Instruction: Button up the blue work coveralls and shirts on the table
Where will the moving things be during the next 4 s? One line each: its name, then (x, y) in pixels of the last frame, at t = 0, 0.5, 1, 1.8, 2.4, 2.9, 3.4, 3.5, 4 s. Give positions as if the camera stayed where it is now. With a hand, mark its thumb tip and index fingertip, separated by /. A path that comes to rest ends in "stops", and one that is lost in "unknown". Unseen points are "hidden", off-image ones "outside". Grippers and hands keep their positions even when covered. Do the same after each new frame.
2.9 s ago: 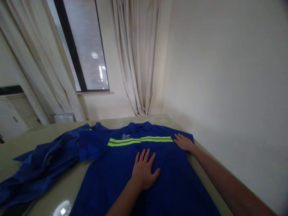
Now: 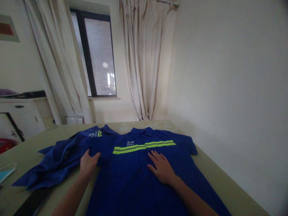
left hand: (100, 151)/(95, 148) (125, 161)/(123, 157) (125, 165)/(123, 154) (124, 165)/(123, 155) (123, 165)/(124, 155) (123, 146)/(126, 143) (123, 140)/(120, 134) (123, 139)/(122, 136) (117, 140)/(119, 141)
right hand: (147, 166)/(147, 154) (175, 144)/(183, 142) unknown

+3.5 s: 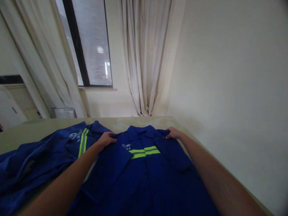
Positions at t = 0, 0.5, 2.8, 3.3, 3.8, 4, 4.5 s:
blue work shirt with wide neon stripe: (147, 175) (148, 178) (145, 173) (160, 178) (170, 181) (180, 152) (188, 147)
left hand: (117, 140)/(116, 135) (108, 142)/(111, 143) (89, 182)/(85, 170) unknown
right hand: (167, 139)/(164, 134) (176, 139)/(172, 139) (182, 172)/(179, 161) (188, 154)/(181, 154) outside (186, 175)/(172, 169) (189, 168)/(182, 161)

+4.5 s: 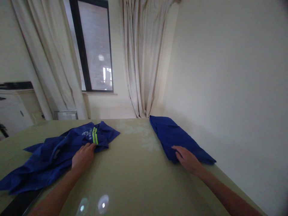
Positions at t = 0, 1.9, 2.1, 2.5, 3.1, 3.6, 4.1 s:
blue work shirt with wide neon stripe: (176, 139) (186, 144) stops
blue work shirt with thin neon stripes and chest pockets: (61, 154) (140, 172) (143, 173) (135, 174) (128, 172) (118, 162) (115, 169)
left hand: (93, 147)/(95, 147) (105, 151)/(99, 143) (106, 180)/(99, 165) (92, 156)/(92, 149) (131, 192)/(128, 166) (126, 181)/(127, 166) (133, 213)/(134, 199)
right hand: (177, 154)/(172, 151) (161, 143)/(158, 129) (164, 149)/(165, 141) (167, 150)/(162, 144) (159, 153)/(160, 141) (162, 160)/(154, 148) (151, 185)/(145, 157)

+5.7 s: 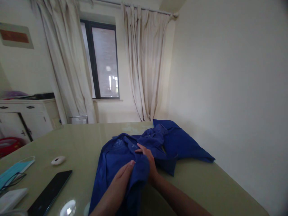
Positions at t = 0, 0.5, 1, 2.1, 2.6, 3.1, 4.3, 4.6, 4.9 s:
blue work shirt with thin neon stripes and chest pockets: (131, 161) (136, 158) (139, 160) (132, 133) (136, 126) (133, 137) (130, 132) (135, 149) (139, 151)
right hand: (137, 159)/(136, 146) (141, 172)/(138, 151) (153, 172)/(146, 158) (148, 128)/(147, 127) (162, 118)/(158, 113) (151, 133)/(149, 120) (163, 118)/(163, 112) (163, 135)/(159, 129) (162, 139)/(157, 136)

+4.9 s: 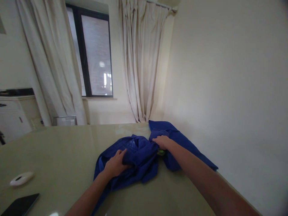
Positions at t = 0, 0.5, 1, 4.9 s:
blue work shirt with thin neon stripes and chest pockets: (133, 159) (126, 110) (123, 142) (144, 174)
left hand: (128, 164)/(128, 152) (104, 125)/(109, 115) (91, 141)/(95, 144) (109, 154)/(110, 150)
right hand: (159, 144)/(154, 140) (160, 107)/(157, 98) (167, 132)/(164, 128) (158, 139)/(161, 134)

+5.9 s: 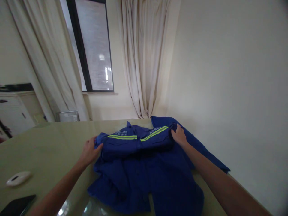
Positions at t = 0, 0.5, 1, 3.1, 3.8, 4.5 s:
blue work shirt with thin neon stripes and chest pockets: (144, 165) (143, 167) (139, 157) (142, 178) (138, 152) (136, 159)
left hand: (102, 144)/(96, 139) (100, 195)/(102, 174) (83, 199)/(83, 187) (86, 214)/(96, 202) (124, 176)/(132, 164) (127, 192)/(126, 176)
right hand: (172, 129)/(176, 124) (149, 156)/(146, 150) (143, 135)/(142, 132) (201, 185)/(190, 172) (145, 163)/(141, 163) (137, 190)/(138, 177)

